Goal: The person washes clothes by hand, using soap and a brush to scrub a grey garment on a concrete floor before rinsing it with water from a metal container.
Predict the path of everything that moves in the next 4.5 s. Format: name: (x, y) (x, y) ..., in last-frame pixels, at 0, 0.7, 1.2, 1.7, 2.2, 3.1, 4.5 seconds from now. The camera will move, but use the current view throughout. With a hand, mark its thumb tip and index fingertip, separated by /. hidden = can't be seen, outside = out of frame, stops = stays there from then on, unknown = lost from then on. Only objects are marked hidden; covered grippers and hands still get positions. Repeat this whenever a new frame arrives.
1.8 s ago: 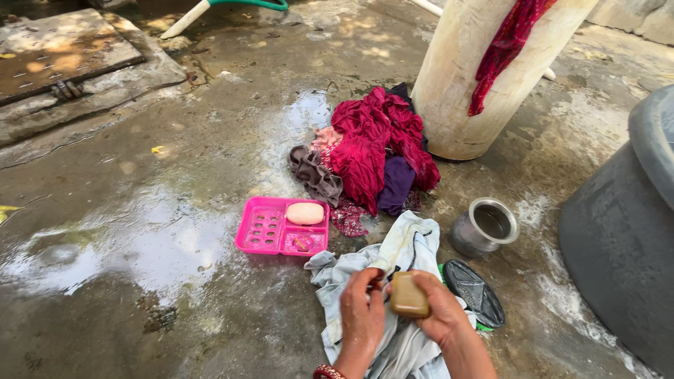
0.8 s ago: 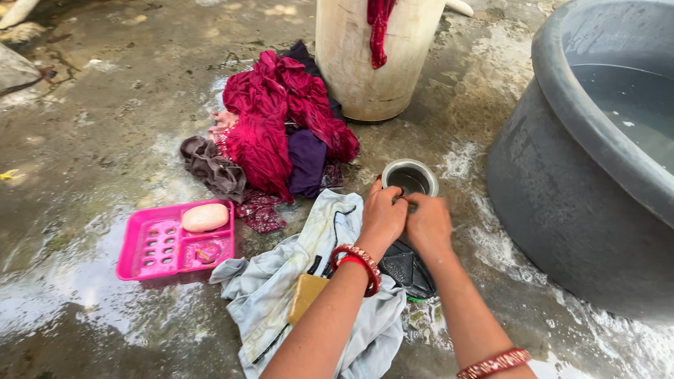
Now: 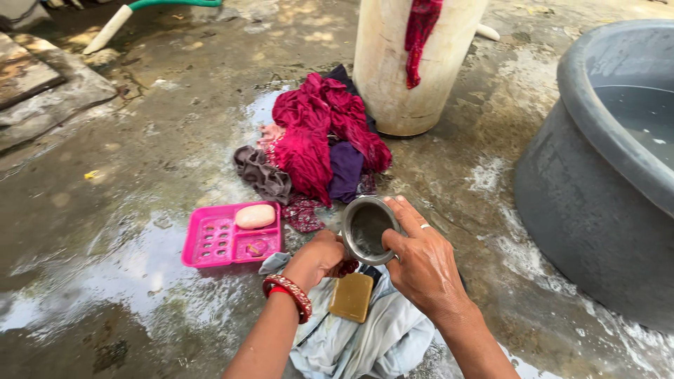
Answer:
light grey garment: (358, 321) (358, 321) (358, 321) (328, 298) (311, 274) (336, 315) (289, 261)
brown soap bar: (351, 297) (351, 297) (351, 297) (337, 254) (344, 214) (389, 316) (385, 282)
small steel pot: (371, 231) (416, 205) (429, 193) stops
left hand: (355, 250)/(356, 254) (335, 244)/(340, 243) (326, 291)/(317, 278) (316, 296)/(301, 285) (315, 327)/(301, 298) (345, 287)/(334, 277) (354, 333)/(330, 282)
right hand: (391, 254)/(394, 248) (406, 214)/(421, 211) (414, 205)/(430, 204) (320, 277)/(326, 246) (325, 220)/(338, 210) (389, 286)/(382, 285) (382, 312)/(380, 289)

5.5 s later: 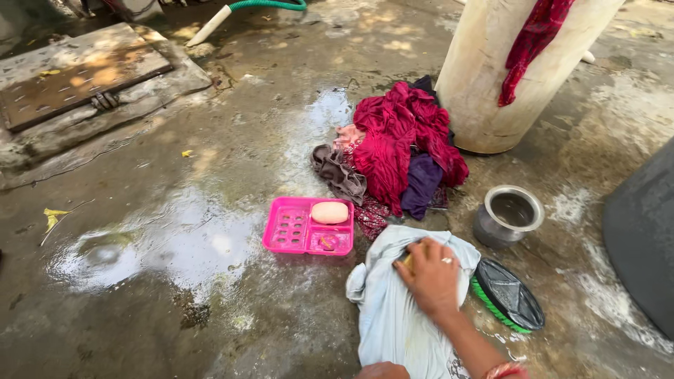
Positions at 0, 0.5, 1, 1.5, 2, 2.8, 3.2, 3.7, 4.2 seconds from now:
light grey garment: (405, 305) (411, 283) (423, 284) (433, 295) (457, 242) (412, 302) (411, 304) (423, 304) (417, 289)
brown soap bar: (409, 259) (433, 283) (457, 307) (479, 329) (524, 270) (456, 269) (430, 268) (498, 337) (399, 314)
left hand: (395, 378)/(391, 377) outside/(393, 376) (417, 307)/(405, 298) (437, 256)/(423, 252) (425, 257)/(435, 262) outside/(381, 366) outside/(397, 372) (432, 300)/(422, 289) (378, 318)/(400, 310)
right hand: (398, 266)/(412, 249) (393, 271)/(395, 265) (394, 339)/(397, 310) (459, 326)/(481, 305) (507, 264)/(512, 233) (409, 265)/(420, 259) (424, 273)/(429, 254) (477, 319)/(474, 302) (380, 325)/(389, 304)

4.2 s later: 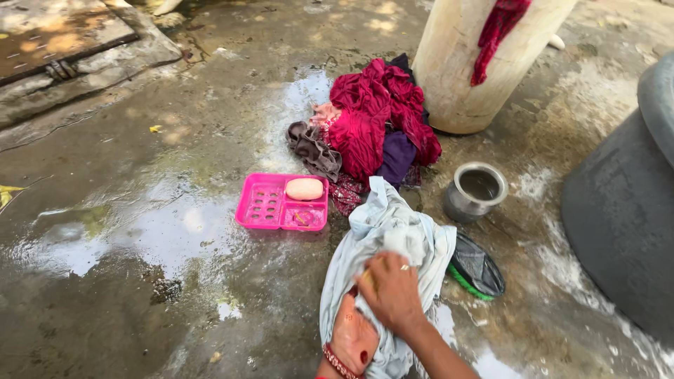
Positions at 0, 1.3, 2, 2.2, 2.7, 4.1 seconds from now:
light grey garment: (388, 258) (403, 257) (381, 268) (382, 270) (385, 253) (401, 246)
brown soap bar: (368, 279) (481, 230) (423, 257) (436, 273) (416, 265) hidden
left hand: (349, 285)/(371, 278) (373, 267)/(370, 239) (341, 239)/(367, 216) (363, 265)/(361, 252) (339, 228)/(355, 201) (346, 323)/(361, 269)
right hand: (349, 288)/(359, 270) (484, 190)/(473, 181) (394, 272)/(389, 237) (422, 243)/(418, 234) (381, 285)/(390, 248) (353, 287)/(359, 274)

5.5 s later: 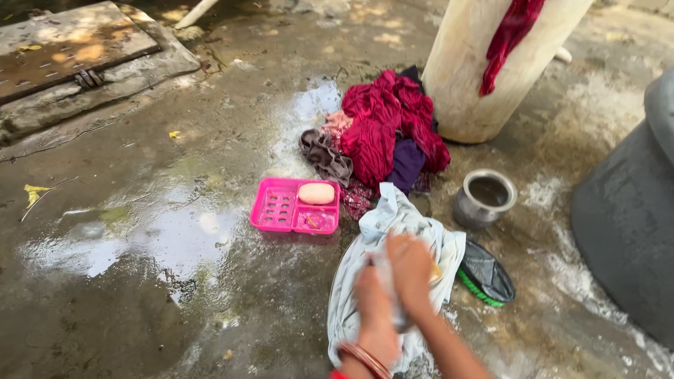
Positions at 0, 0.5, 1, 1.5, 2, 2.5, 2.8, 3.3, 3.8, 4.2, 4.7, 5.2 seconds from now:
light grey garment: (390, 274) (407, 253) (390, 267) (389, 268) (400, 268) (398, 246) (397, 246) (383, 268) (411, 255) (391, 270) (390, 267) (415, 270)
left hand: (366, 262)/(395, 254) (372, 245)/(399, 254) (371, 259)/(383, 267) (359, 243)/(398, 249) (375, 237)/(370, 222) (355, 235)/(370, 240) (364, 245)/(366, 252) (378, 262)/(383, 264) (381, 264)/(388, 271) (363, 263)/(383, 272) (357, 204)/(361, 180) (394, 175)/(402, 159)
right hand: (376, 247)/(382, 255) (377, 274)/(377, 288) (387, 235)/(387, 257) (417, 222)/(404, 235) (436, 252)/(413, 249) (392, 244)/(398, 252) (381, 253)/(383, 264) (394, 242)/(395, 256) (377, 275)/(384, 269) (395, 247)/(397, 244) (461, 204)/(431, 186) (447, 204)/(440, 201)

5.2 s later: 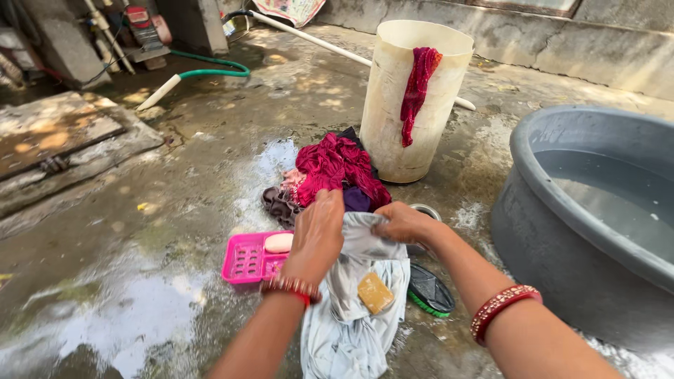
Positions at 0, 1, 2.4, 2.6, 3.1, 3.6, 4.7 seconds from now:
light grey garment: (356, 290) (362, 275) (337, 309) (355, 345) (335, 309) (356, 321) (362, 283)
left hand: (329, 219)/(333, 206) (360, 212)/(352, 199) (362, 252)/(377, 269) (322, 231)/(333, 241) (355, 236)/(370, 254) (318, 234)/(333, 236) (352, 219)/(362, 199)
right hand: (376, 235)/(372, 234) (379, 209)/(374, 203) (394, 226)/(393, 253) (362, 242)/(366, 260) (385, 209)/(383, 234) (362, 243)/(361, 266) (397, 229)/(394, 203)

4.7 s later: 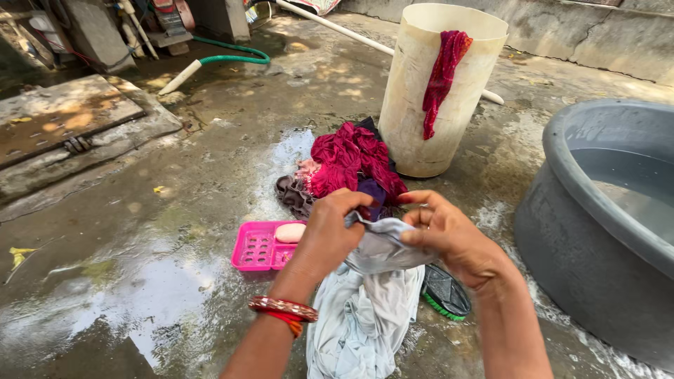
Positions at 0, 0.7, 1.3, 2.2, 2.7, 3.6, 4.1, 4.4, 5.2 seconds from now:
light grey garment: (369, 290) (379, 282) (373, 279) (368, 302) (363, 312) (358, 293) (365, 277) (358, 291) (356, 295)
left hand: (359, 221)/(371, 201) (404, 227)/(392, 208) (371, 246)/(377, 201) (361, 287)/(356, 282) (355, 308)/(339, 295) (349, 239)/(361, 258) (320, 230)/(326, 244) (335, 226)/(349, 242) (358, 237)/(368, 245)
right hand: (408, 234)/(405, 206) (400, 211)/(410, 199) (435, 220)/(432, 206) (401, 279)/(409, 280) (364, 285)/(365, 279) (357, 223)/(366, 231) (355, 263)/(357, 258) (362, 239)/(366, 267) (376, 220)/(376, 234)

